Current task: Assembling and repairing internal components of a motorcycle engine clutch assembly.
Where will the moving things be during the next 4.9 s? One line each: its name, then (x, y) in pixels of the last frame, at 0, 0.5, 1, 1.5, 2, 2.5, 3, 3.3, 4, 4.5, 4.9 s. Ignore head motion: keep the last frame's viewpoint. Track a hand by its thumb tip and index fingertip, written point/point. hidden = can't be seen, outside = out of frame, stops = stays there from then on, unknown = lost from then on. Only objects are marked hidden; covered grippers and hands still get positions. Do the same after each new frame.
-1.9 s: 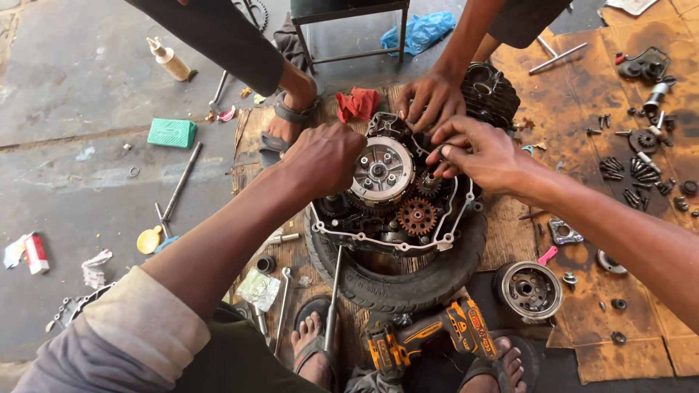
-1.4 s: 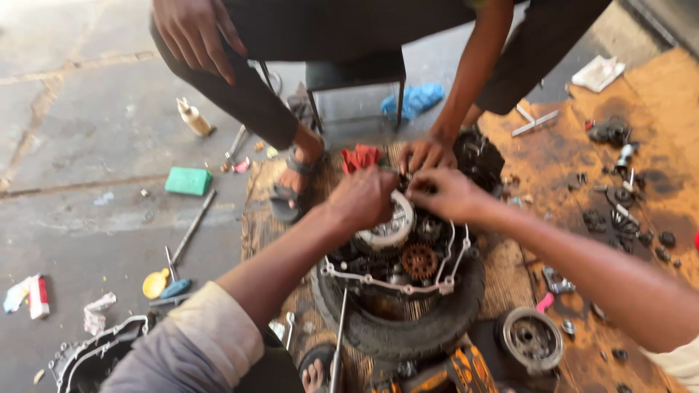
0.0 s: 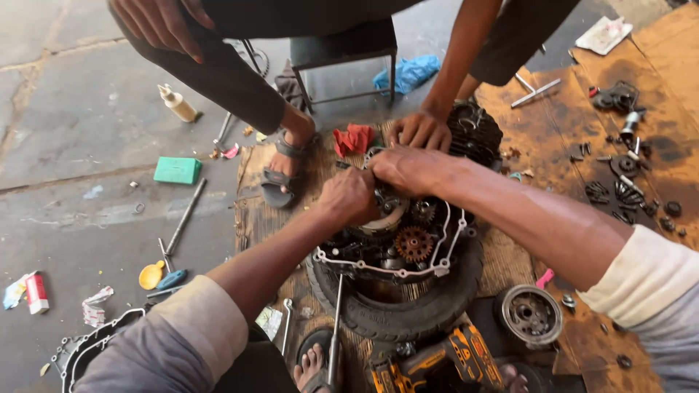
right hand: (388, 180)/(379, 179) (394, 184)/(384, 182) (428, 210)/(420, 208) (420, 230)/(413, 226) (395, 181)/(389, 179) (387, 183)/(384, 179) (391, 191)/(380, 183) stops

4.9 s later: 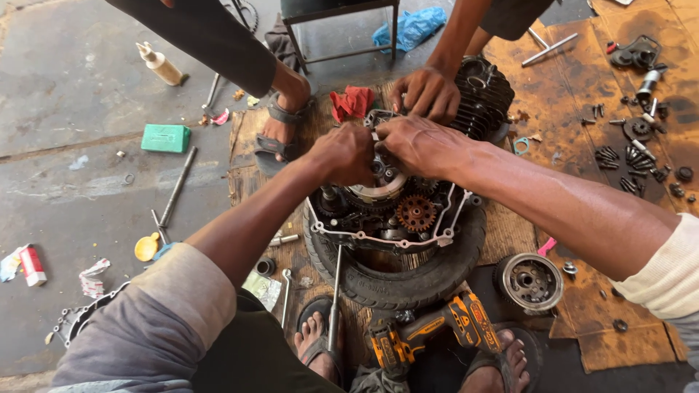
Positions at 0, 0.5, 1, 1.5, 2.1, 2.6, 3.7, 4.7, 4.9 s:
left hand: (368, 179)/(360, 168) (360, 174)/(358, 161) (362, 172)/(358, 157) (360, 169)/(355, 153) (362, 166)/(353, 153) (357, 166)/(349, 164) (369, 178)/(350, 153) (410, 165)/(410, 161) (406, 166)/(407, 161)
right hand: (390, 158)/(385, 147) (389, 162)/(399, 155) (383, 159)/(396, 154) (384, 159)/(395, 153) (382, 161)/(396, 154) (382, 157)/(396, 154) (385, 156)/(382, 153) (425, 186)/(426, 158) (425, 186)/(423, 160)

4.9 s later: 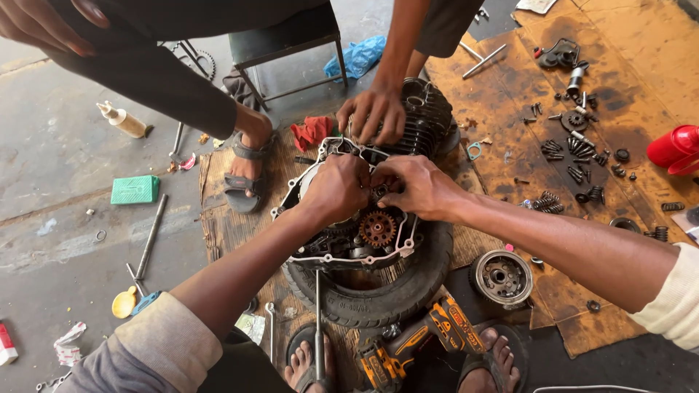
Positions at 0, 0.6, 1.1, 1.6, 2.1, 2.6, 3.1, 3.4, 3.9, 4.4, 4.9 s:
left hand: (363, 186)/(364, 182) (363, 185)/(363, 179) (366, 191)/(370, 183) (366, 187)/(366, 190) (374, 188)/(370, 187) (373, 189)/(366, 183) (373, 199)/(374, 174) (376, 197)/(373, 188) (379, 196)/(374, 187) (382, 198)/(367, 198) (376, 199)/(372, 191)
right hand: (382, 204)/(377, 179) (381, 200)/(374, 177) (385, 197)/(377, 174) (384, 199)/(379, 181) (383, 201)/(383, 183) (383, 204)/(389, 186) (387, 203)/(393, 187) (408, 183)/(410, 174) (477, 177)/(481, 170) (502, 180)/(505, 173) (499, 185)/(501, 177)

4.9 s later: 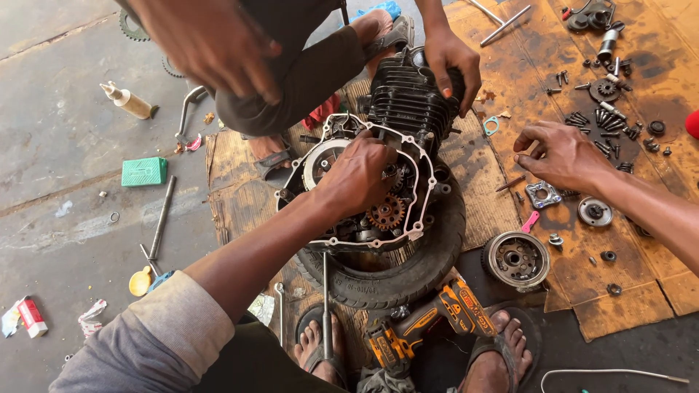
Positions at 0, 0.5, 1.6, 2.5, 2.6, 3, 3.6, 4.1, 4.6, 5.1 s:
left hand: (385, 178)/(381, 171) (397, 174)/(378, 169) (400, 173)/(385, 163) (396, 181)/(396, 156) (381, 182)/(399, 160) (396, 175)/(389, 154) (372, 175)/(380, 174) (397, 179)/(394, 152) (397, 173)/(386, 163) (332, 158)/(340, 149)

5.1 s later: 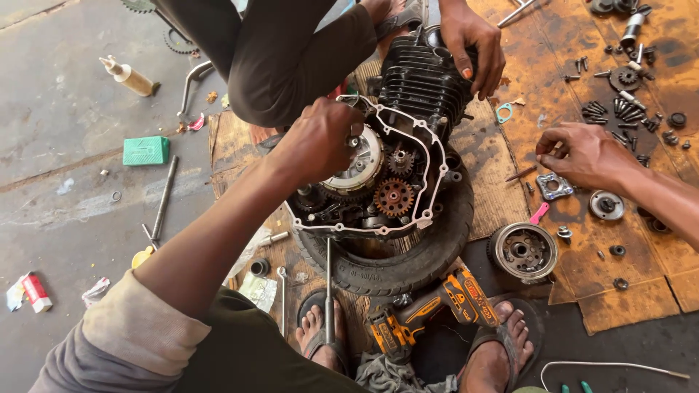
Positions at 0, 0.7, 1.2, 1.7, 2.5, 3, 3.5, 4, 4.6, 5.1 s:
small dark metal nut: (620, 284) (620, 284) (620, 284) (620, 284) (620, 284) (620, 284) (587, 265) (485, 155) (348, 123) (345, 126)
left hand: (345, 142)/(353, 134) (337, 142)/(333, 153) (341, 144)/(334, 156) (334, 154)/(329, 156) (327, 160)/(335, 143) unknown
right hand: (540, 158)/(542, 155) (549, 160)/(550, 156) (549, 162)/(553, 158) (552, 161)/(554, 157) (616, 218)/(620, 207) (609, 269)/(617, 256) (581, 286)/(586, 276) (509, 185)/(492, 166) (373, 146)/(359, 129) (374, 149)/(356, 133)

